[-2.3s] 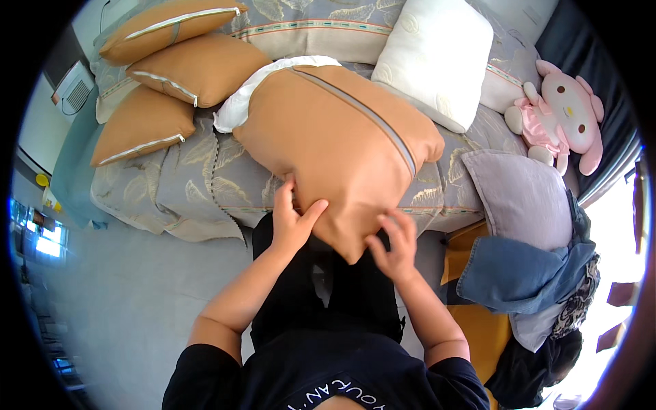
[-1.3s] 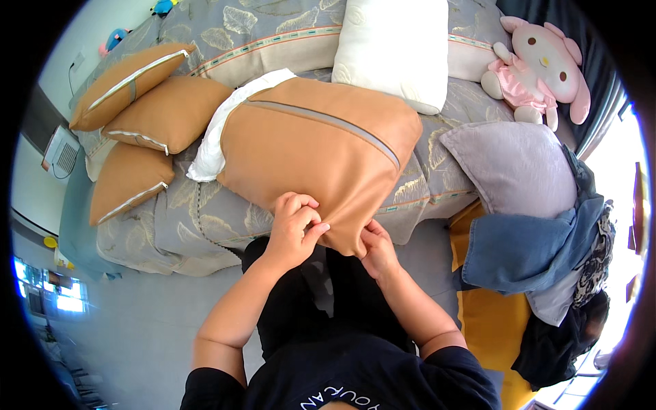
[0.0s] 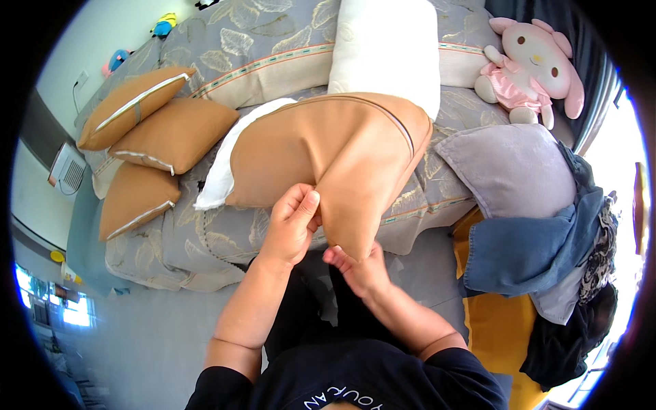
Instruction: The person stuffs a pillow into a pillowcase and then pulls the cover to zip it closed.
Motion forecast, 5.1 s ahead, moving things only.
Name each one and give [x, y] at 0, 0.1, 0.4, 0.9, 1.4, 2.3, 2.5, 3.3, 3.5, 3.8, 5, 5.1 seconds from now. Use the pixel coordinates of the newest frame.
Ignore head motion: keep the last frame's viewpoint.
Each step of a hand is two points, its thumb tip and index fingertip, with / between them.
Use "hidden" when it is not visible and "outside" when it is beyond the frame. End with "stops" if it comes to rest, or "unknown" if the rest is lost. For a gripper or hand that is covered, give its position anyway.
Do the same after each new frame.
tan pillowcase with grey stripe and white pillow inside: [323, 162] [338, 163] [342, 166] [340, 167] [337, 163] [335, 163] [333, 164] [326, 163] [327, 164] [324, 165] [321, 156] [322, 157]
left hand: [314, 194]/[322, 199] [352, 190]/[359, 200] [344, 186]/[355, 197] [347, 197]/[335, 176] [344, 187]/[333, 184] [343, 194]/[335, 190] [337, 209]/[328, 208] [315, 218]/[317, 224] [302, 228]/[304, 231] [281, 217]/[288, 217] [327, 220]/[312, 199] [325, 223]/[313, 200]
right hand: [336, 241]/[336, 238] [316, 261]/[325, 260] [380, 239]/[376, 229] [372, 215]/[381, 210] [370, 219]/[376, 222] [363, 233]/[373, 211] [362, 225]/[371, 204] [369, 212]/[371, 204] [371, 213]/[372, 204] [361, 214]/[361, 205] [363, 203]/[368, 187] [358, 188]/[363, 172]

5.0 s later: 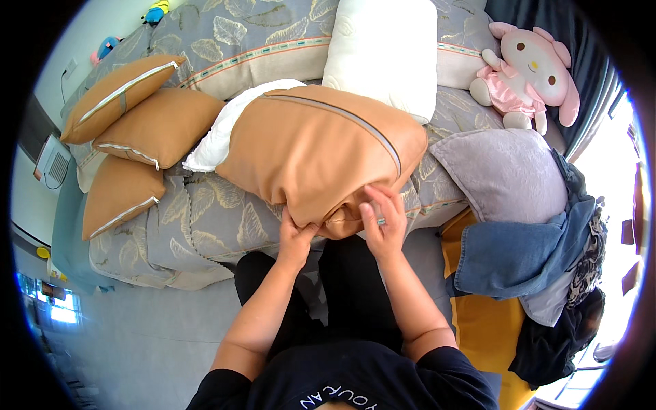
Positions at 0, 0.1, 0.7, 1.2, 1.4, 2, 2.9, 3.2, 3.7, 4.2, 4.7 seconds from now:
tan pillowcase with grey stripe and white pillow inside: [316, 154] [315, 154] [314, 148] [323, 145] [340, 168] [343, 157] [337, 144] [335, 158] [335, 158] [332, 149] [327, 150]
left hand: [320, 220]/[303, 198] [317, 223]/[304, 199] [300, 197]/[282, 163] [297, 196]/[307, 175] [331, 242]/[335, 214] [347, 178]/[332, 176] [324, 134]/[308, 138] [348, 167]/[337, 165] [344, 169]/[343, 169] [324, 200]/[339, 174] [301, 193]/[326, 173]
right hand: [359, 205]/[365, 188] [355, 189]/[361, 173] [361, 178]/[375, 171] [343, 193]/[356, 175] [384, 205]/[383, 189] [371, 222]/[373, 199] [358, 170]/[344, 159] [373, 200]/[359, 189] [358, 204]/[361, 191] [347, 198]/[353, 185] [353, 198]/[357, 183]

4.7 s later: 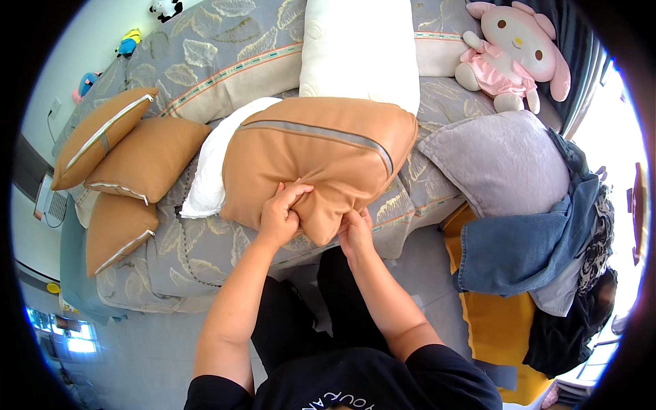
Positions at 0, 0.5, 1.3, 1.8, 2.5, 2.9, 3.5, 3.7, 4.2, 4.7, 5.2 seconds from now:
tan pillowcase with grey stripe and white pillow inside: [310, 164] [310, 165] [309, 165] [305, 166] [311, 169] [311, 170] [308, 165] [315, 175] [319, 194] [318, 195] [304, 179]
left hand: [287, 212]/[310, 190] [308, 214]/[321, 192] [303, 200]/[312, 194] [305, 209]/[315, 203] [242, 183]/[231, 171] [261, 173]/[245, 158] [291, 188]/[289, 173] [246, 166]/[236, 161] [232, 163]/[225, 167] [286, 208]/[269, 183] [301, 220]/[307, 213]
right hand: [343, 210]/[346, 193] [349, 208]/[356, 199] [342, 246]/[355, 229] [340, 215]/[330, 215] [337, 235]/[338, 218] [335, 231]/[337, 221] [325, 206]/[325, 202] [341, 230]/[339, 219] [365, 258]/[363, 231] [366, 240]/[361, 226] [362, 222]/[350, 214]

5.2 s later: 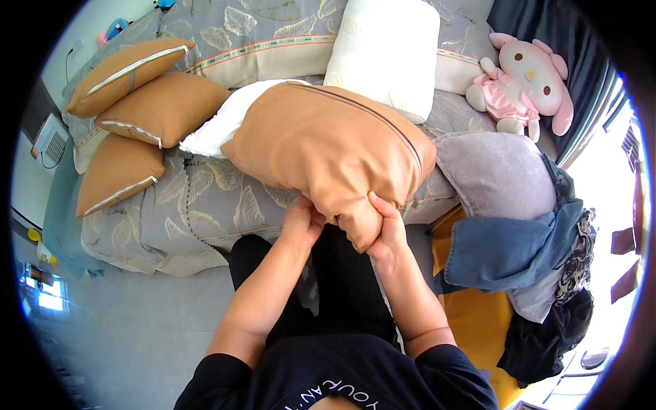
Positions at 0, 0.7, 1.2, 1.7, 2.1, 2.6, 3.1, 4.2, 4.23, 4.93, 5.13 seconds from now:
tan pillowcase with grey stripe and white pillow inside: [323, 149] [324, 167] [323, 170] [296, 154] [304, 149] [302, 149] [299, 143] [286, 148] [288, 148] [291, 148] [295, 149]
left hand: [311, 187]/[317, 182] [257, 195]/[274, 194] [272, 211]/[266, 205] [227, 202]/[214, 189] [359, 186]/[360, 160] [357, 175]/[356, 167] [341, 167]/[343, 156] [338, 169]/[335, 170] [339, 168]/[337, 169] [344, 177]/[347, 174] [346, 176]/[348, 168]
right hand: [372, 192]/[358, 188] [340, 225]/[343, 218] [330, 231]/[314, 231] [400, 202]/[398, 199] [373, 196]/[387, 194] [379, 203]/[377, 196] [348, 190]/[346, 183] [352, 191]/[345, 193] [351, 192]/[344, 195] [350, 190]/[350, 184] [366, 177]/[367, 173]

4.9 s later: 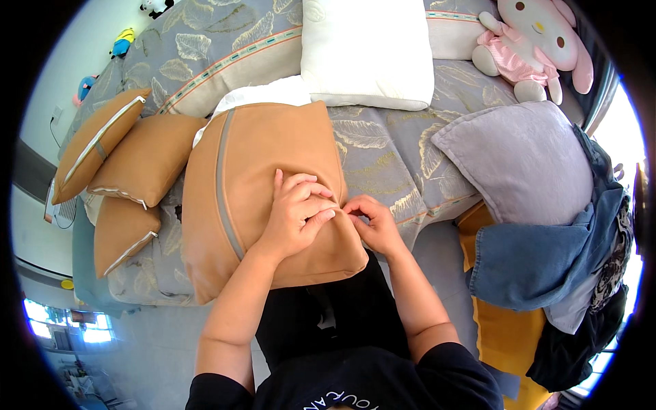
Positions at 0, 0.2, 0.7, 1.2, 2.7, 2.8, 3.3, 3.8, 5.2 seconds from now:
tan pillowcase with grey stripe and white pillow inside: [264, 189] [270, 188] [267, 186] [259, 191] [256, 189] [256, 190] [236, 189] [238, 191] [242, 194]
left hand: [330, 214]/[334, 209] [333, 212]/[334, 201] [326, 193]/[321, 193] [305, 222]/[302, 220] [302, 188]/[294, 190] [302, 189]/[295, 189] [268, 198]/[255, 182] [257, 198]/[261, 194] [272, 198]/[266, 190]
right hand: [347, 218]/[345, 212] [365, 198]/[365, 192] [348, 189]/[344, 188] [324, 220]/[330, 222] [336, 192]/[328, 192] [335, 207]/[332, 200] [296, 194]/[276, 194] [285, 189]/[288, 196] [313, 173]/[322, 172]

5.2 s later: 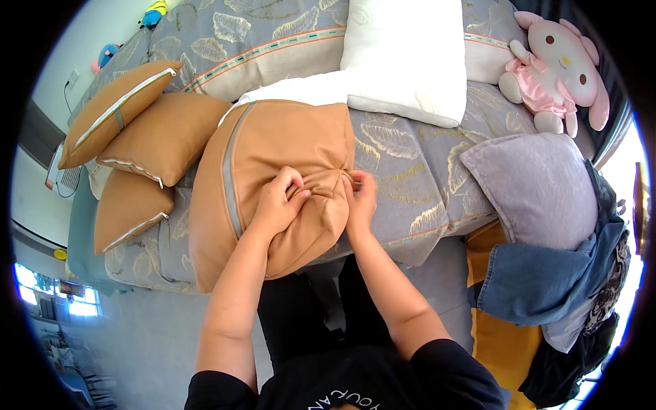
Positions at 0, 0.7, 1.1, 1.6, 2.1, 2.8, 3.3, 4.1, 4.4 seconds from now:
tan pillowcase with grey stripe and white pillow inside: [273, 184] [273, 182] [272, 183] [256, 184] [253, 188] [256, 196] [259, 197] [254, 205] [255, 211]
left hand: [306, 194]/[300, 184] [303, 191]/[303, 187] [290, 206]/[295, 206] [297, 261]/[272, 237] [269, 243]/[266, 220] [289, 268]/[281, 252] [290, 268]/[280, 243] [266, 235]/[258, 220] [260, 208]/[252, 210]
right hand: [347, 174]/[355, 174] [322, 212]/[319, 203] [324, 216]/[325, 208] [300, 233]/[302, 229] [293, 237]/[295, 239] [323, 210]/[317, 215] [328, 211]/[333, 220] [308, 253]/[302, 238] [320, 275]/[310, 266]

